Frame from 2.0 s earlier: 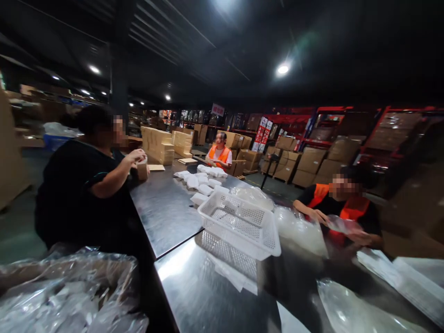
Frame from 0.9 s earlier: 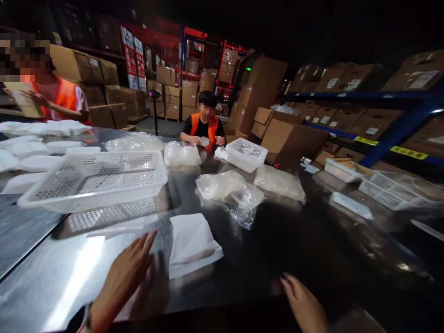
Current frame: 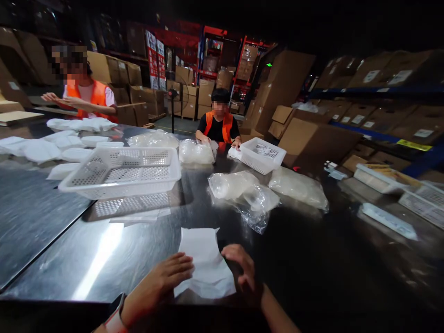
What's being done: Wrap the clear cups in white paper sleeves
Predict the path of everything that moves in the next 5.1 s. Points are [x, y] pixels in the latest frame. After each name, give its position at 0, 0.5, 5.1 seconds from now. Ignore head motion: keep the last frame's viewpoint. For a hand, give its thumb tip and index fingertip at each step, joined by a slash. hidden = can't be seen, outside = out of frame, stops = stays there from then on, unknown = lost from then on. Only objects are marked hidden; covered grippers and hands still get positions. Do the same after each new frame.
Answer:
left hand: [179, 286]/[196, 276] [184, 264]/[201, 264] [179, 267]/[187, 267]
right hand: [237, 277]/[222, 257] [240, 259]/[227, 251] unknown

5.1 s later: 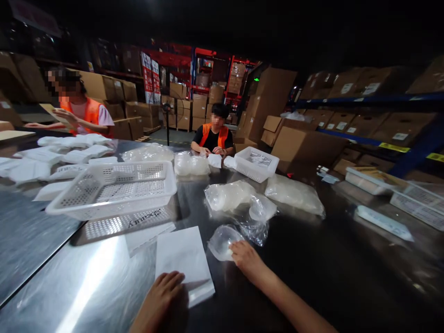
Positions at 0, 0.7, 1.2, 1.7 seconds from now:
white paper sleeve: [183, 263] [184, 264] [186, 263] [194, 272]
left hand: [177, 291]/[185, 290] [176, 289]/[186, 287] [174, 288]/[186, 284] [174, 290]/[188, 268]

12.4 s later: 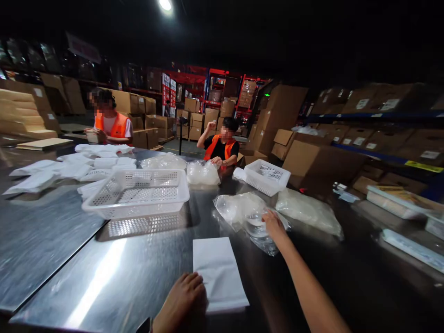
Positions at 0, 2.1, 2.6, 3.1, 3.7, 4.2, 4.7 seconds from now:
white paper sleeve: [219, 272] [201, 268] [193, 259] [198, 257] [201, 261] [200, 269] [203, 272]
left hand: [200, 295]/[204, 298] [188, 298]/[200, 279] [197, 293]/[213, 276] [185, 281]/[181, 289] [184, 282]/[173, 270] [179, 292]/[175, 295] [201, 248]/[210, 245]

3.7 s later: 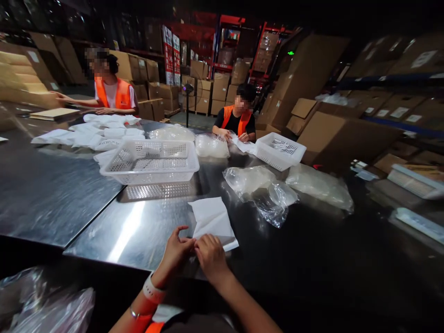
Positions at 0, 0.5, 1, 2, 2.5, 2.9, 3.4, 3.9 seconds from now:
white paper sleeve: [212, 223] [212, 229] [214, 231] [239, 279] [237, 273] [228, 277] [220, 244] [220, 243]
left hand: [198, 238]/[187, 228] [194, 245]/[191, 247] [212, 212]/[220, 211] [217, 272]/[233, 257] [219, 286]/[221, 293] [210, 240]/[203, 249] [200, 259]/[203, 262] [200, 236]/[201, 246]

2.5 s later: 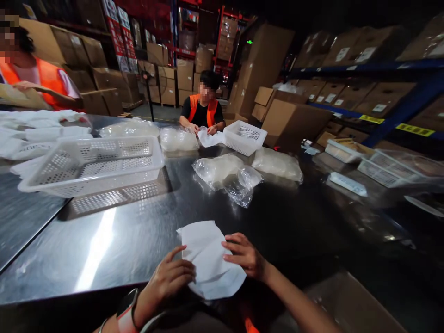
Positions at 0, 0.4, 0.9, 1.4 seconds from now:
white paper sleeve: [210, 258] [198, 266] [192, 236] [193, 234]
left hand: [191, 276]/[195, 282] [176, 236]/[170, 246] [173, 256]/[177, 258] [170, 234]/[173, 243]
right hand: [233, 266]/[222, 259] [229, 235]/[217, 240] [216, 247]/[209, 248] [218, 230]/[214, 241]

